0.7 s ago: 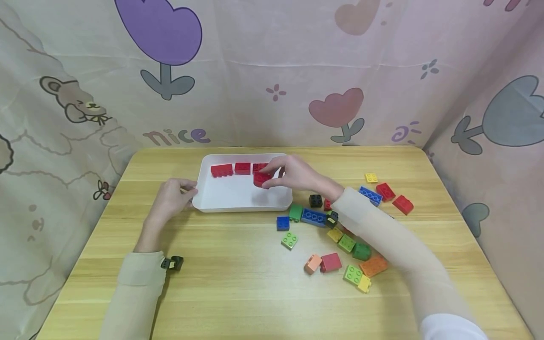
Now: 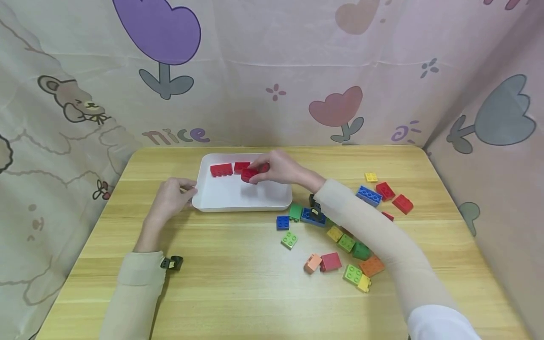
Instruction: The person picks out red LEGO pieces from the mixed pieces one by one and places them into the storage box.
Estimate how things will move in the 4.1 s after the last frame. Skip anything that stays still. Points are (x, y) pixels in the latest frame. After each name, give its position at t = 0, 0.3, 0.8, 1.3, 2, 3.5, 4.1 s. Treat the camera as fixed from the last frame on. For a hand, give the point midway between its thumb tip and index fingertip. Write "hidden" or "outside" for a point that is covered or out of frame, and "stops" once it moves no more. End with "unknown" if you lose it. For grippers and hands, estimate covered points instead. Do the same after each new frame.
red rectangular LEGO brick: (249, 175) (243, 176) (231, 175) (221, 175) (213, 178) (216, 183) (217, 183)
right hand: (242, 177) (236, 177) (222, 177) (213, 178) (206, 181) (209, 180) (216, 173)

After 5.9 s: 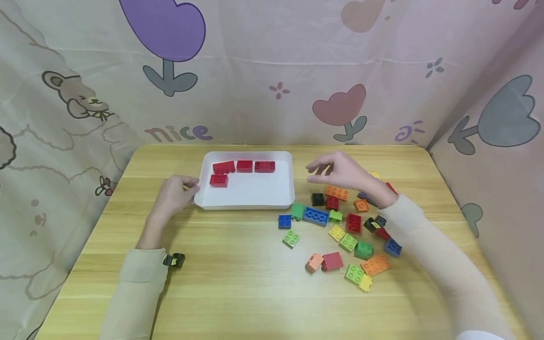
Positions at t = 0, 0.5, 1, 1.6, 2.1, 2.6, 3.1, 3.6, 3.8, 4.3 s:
small square red LEGO brick: (332, 202) (332, 202) (332, 202) (332, 202) (332, 200) (331, 195) (321, 190) (305, 186) (299, 185) (288, 181)
right hand: (303, 176) (320, 189) (325, 200) (325, 205) (324, 204) (324, 198) (314, 192) (297, 189) (291, 188) (280, 184)

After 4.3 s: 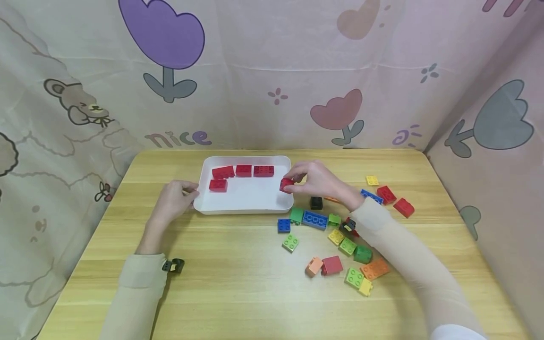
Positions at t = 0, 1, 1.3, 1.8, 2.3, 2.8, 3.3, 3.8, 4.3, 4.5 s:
small square red LEGO brick: (286, 185) (259, 182) (252, 180) (245, 181) (237, 180) (236, 183) stops
right hand: (278, 187) (249, 184) (242, 182) (232, 183) (226, 183) (224, 185) (224, 187) (226, 181) (237, 171) (243, 167)

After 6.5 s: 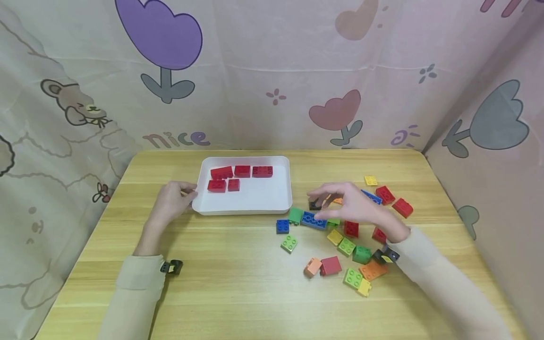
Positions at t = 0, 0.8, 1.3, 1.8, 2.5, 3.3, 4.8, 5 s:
tall red LEGO brick: (331, 265) (331, 265) (330, 266) (330, 265) (329, 249) (311, 230) (269, 192) (265, 190)
right hand: (307, 209) (319, 259) (320, 270) (321, 272) (321, 255) (304, 233) (261, 192) (257, 190)

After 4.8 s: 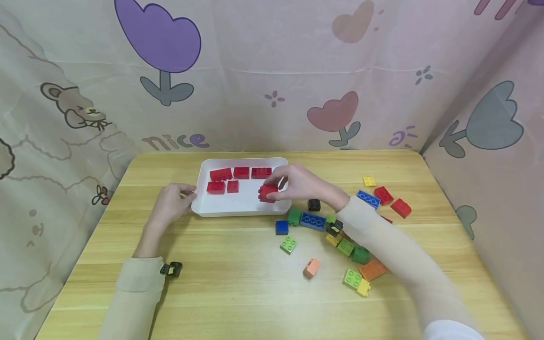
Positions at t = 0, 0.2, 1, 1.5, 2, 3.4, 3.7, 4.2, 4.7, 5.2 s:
tall red LEGO brick: (269, 193) (264, 191) (255, 183) (253, 184) (251, 186) stops
right hand: (260, 193) (256, 191) (244, 183) (240, 184) (238, 186) (246, 172) (252, 174) (269, 178) (285, 179) (304, 187)

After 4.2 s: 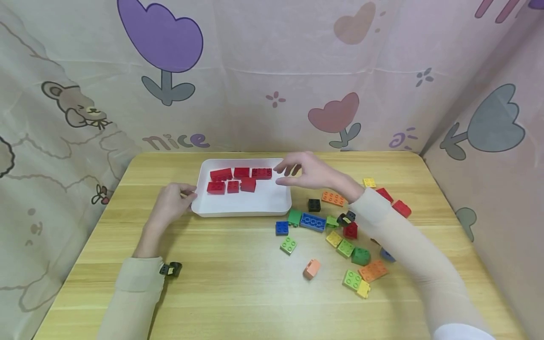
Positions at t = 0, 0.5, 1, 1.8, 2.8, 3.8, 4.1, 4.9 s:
red LEGO brick: (350, 230) (350, 230) (350, 230) (350, 230) (351, 228) (352, 226) (352, 224) (347, 217)
right hand: (270, 179) (286, 180) (305, 187) (331, 207) (339, 229) (341, 234) (341, 233) (336, 224)

